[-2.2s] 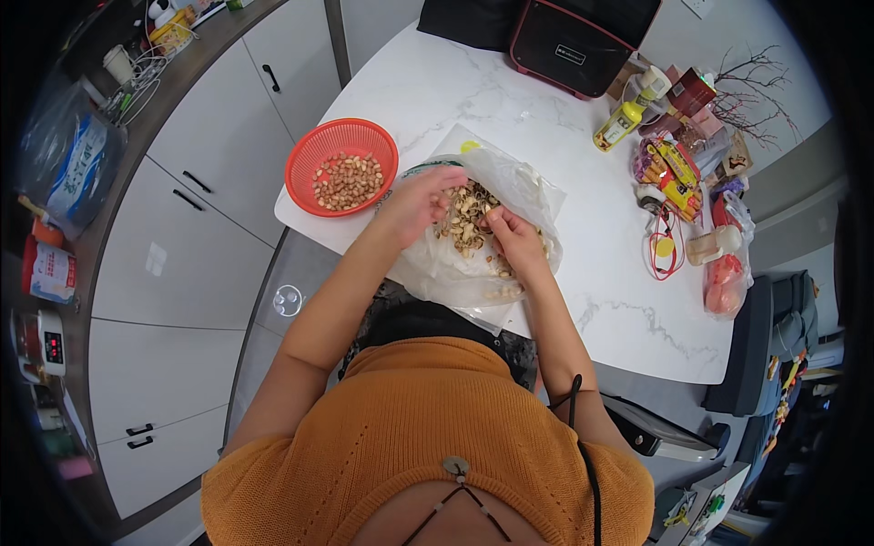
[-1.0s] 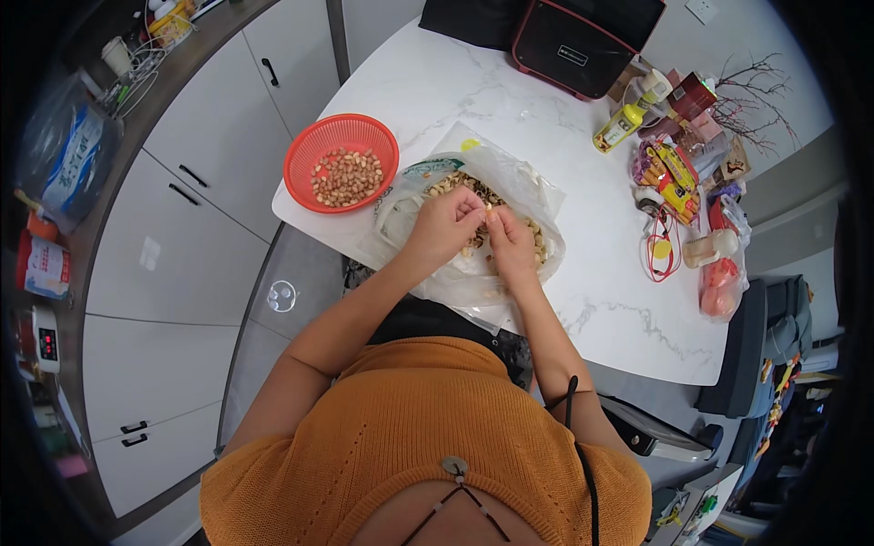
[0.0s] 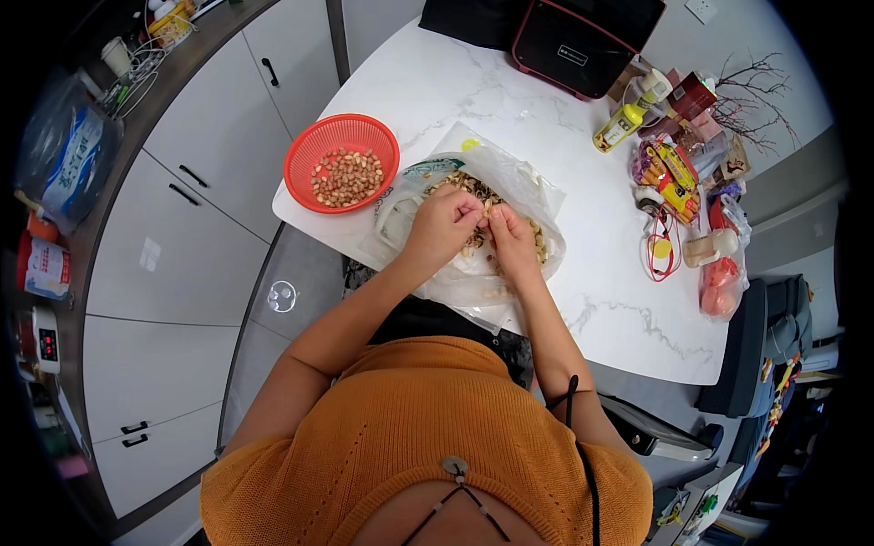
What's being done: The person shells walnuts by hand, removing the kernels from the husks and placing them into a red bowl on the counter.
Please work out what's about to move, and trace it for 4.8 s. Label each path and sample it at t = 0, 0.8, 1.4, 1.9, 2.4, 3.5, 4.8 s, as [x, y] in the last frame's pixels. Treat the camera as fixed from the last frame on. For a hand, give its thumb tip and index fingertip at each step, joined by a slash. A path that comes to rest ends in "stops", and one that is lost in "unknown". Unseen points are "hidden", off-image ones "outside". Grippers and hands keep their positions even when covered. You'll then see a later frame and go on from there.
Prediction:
left hand: [477, 215]/[476, 211] [474, 213]/[471, 214] [465, 196]/[475, 195] [461, 195]/[482, 199] [461, 192]/[481, 199] [445, 176]/[448, 180] [472, 220]/[475, 207]
right hand: [491, 210]/[481, 224] [488, 209]/[484, 228] [488, 214]/[492, 222] [483, 217]/[497, 222] [488, 214]/[501, 222] [515, 255]/[511, 250] [494, 223]/[497, 209]

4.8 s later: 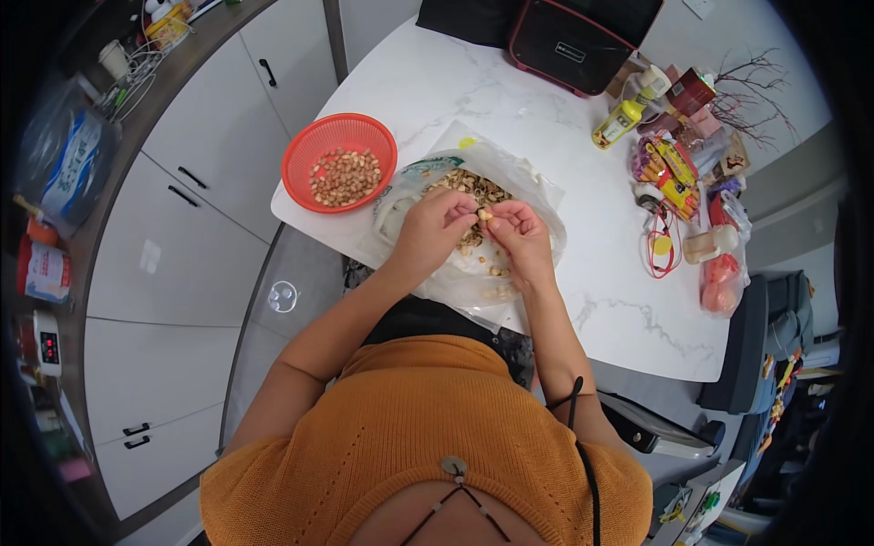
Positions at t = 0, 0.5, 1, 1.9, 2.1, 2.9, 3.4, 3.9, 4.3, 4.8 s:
right hand: [492, 220]/[495, 207] [487, 216]/[488, 200] [485, 216]/[478, 205] [490, 215]/[482, 205] [491, 213]/[482, 205] [485, 213]/[487, 206] [487, 215]/[487, 210] [484, 217]/[479, 214] stops

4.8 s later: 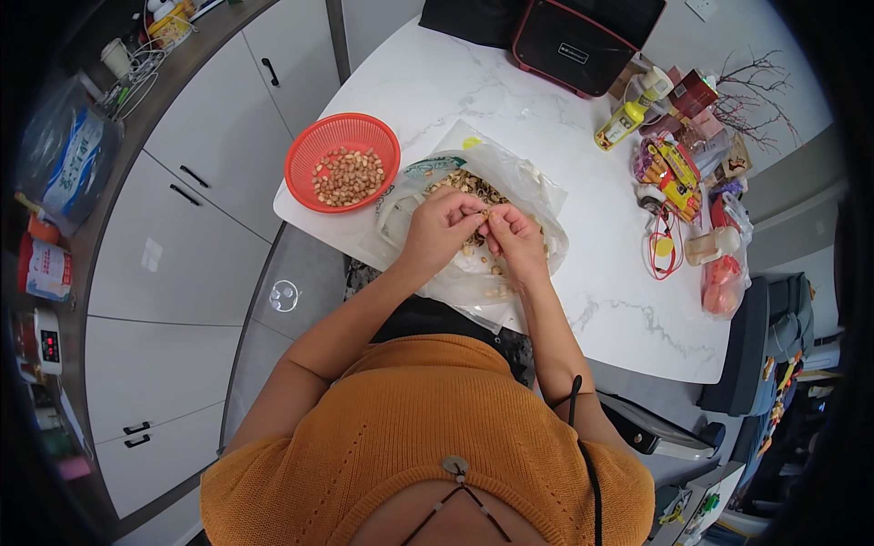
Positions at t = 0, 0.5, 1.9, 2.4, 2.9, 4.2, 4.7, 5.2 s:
left hand: [478, 219]/[480, 207] [476, 218]/[478, 212] [474, 215]/[481, 206] [479, 220]/[482, 215] [477, 219]/[480, 216] [463, 199]/[477, 198] [456, 194]/[471, 191] [346, 142]/[347, 129]
right hand: [492, 213]/[485, 217] [490, 214]/[486, 217] [496, 209]/[490, 222] [497, 209]/[491, 223] [489, 218]/[487, 220] [488, 219]/[494, 207] [489, 223]/[498, 211] [496, 271]/[505, 265]

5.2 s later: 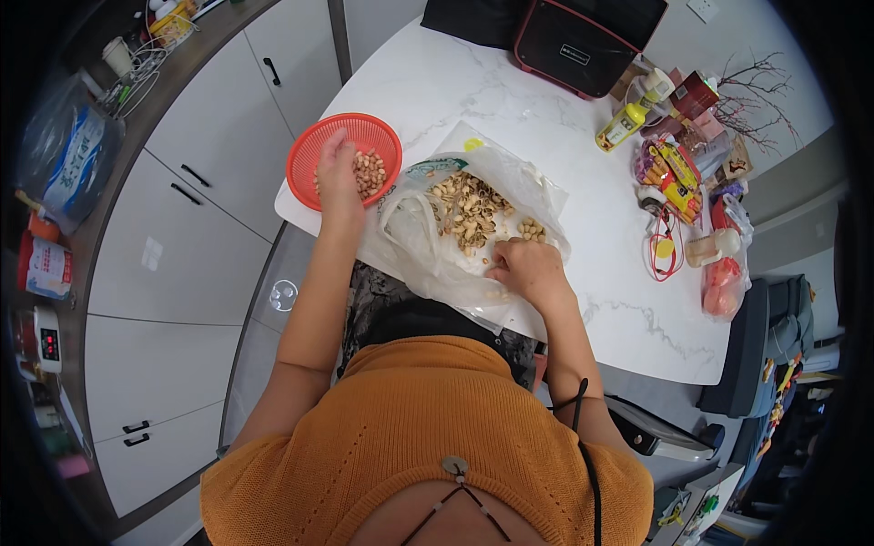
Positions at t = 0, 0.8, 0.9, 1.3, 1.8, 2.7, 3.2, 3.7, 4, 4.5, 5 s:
peanut in shell: hidden [488, 242] [490, 236] [493, 223] [499, 224] [494, 215] [505, 227] [501, 217] [508, 223] [498, 219] [488, 220]
left hand: [348, 142]/[349, 129] [454, 199]/[464, 190] [455, 202]/[465, 193] [456, 204]/[466, 196] [459, 205]/[469, 199] [463, 207]/[473, 202] stops
right hand: [497, 271]/[506, 266] [493, 246]/[491, 238] [492, 240]/[491, 230] [495, 233]/[488, 217] [500, 223]/[494, 220] [494, 221]/[489, 206] [506, 223]/[502, 221] [502, 218]/[495, 211] [509, 224]/[502, 221] [496, 224]/[494, 218] [492, 227]/[490, 216]

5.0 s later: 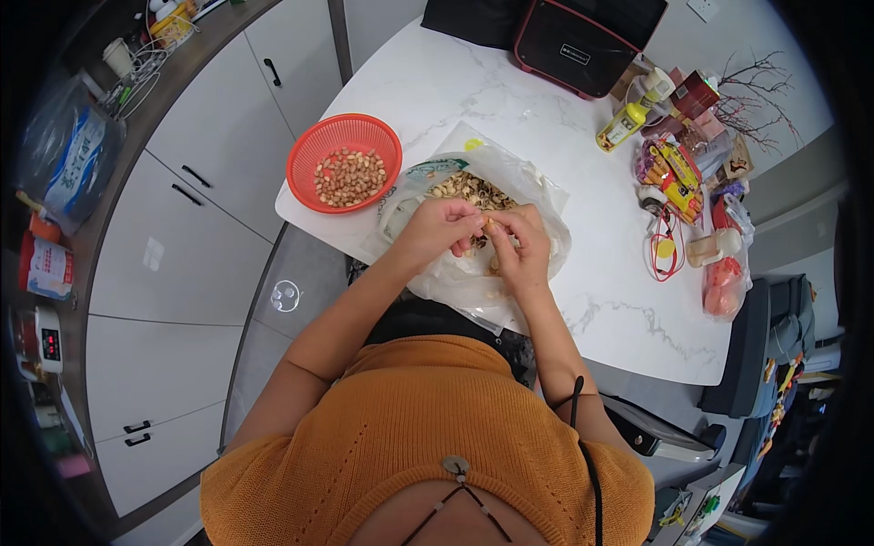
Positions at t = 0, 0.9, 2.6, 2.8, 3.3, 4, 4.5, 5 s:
left hand: [480, 220]/[482, 225] [471, 218]/[478, 223] [450, 206]/[454, 197] [458, 214]/[462, 206] [462, 216]/[467, 210] [480, 229]/[484, 213] [478, 224]/[484, 224] [480, 223]/[486, 233]

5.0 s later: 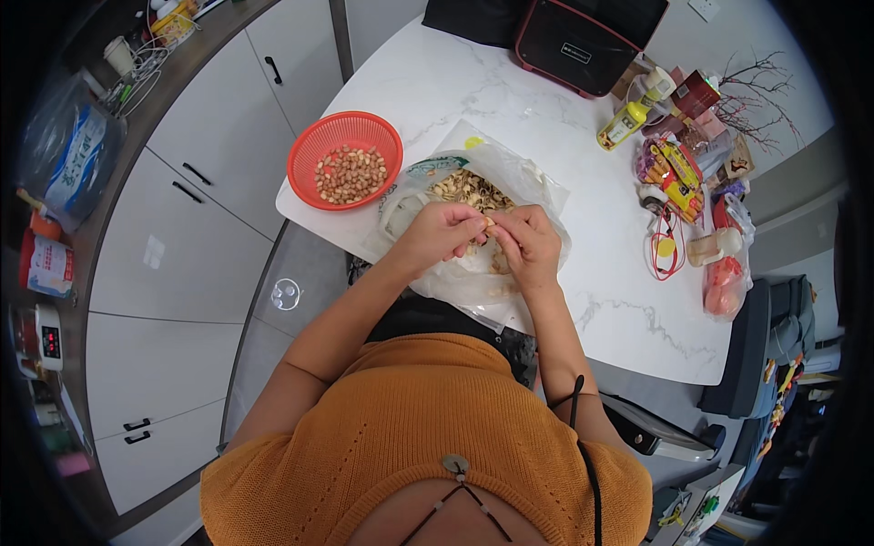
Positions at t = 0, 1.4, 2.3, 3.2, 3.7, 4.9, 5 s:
left hand: [481, 221]/[487, 230] [484, 232]/[486, 223] [481, 228]/[482, 216] [479, 226]/[480, 216] [480, 226]/[481, 220] [481, 223]/[481, 211] [483, 223]/[483, 212]
right hand: [493, 229]/[497, 215] [510, 211]/[504, 220] [503, 218]/[496, 218] [492, 220]/[490, 220] [490, 221]/[482, 237] stops

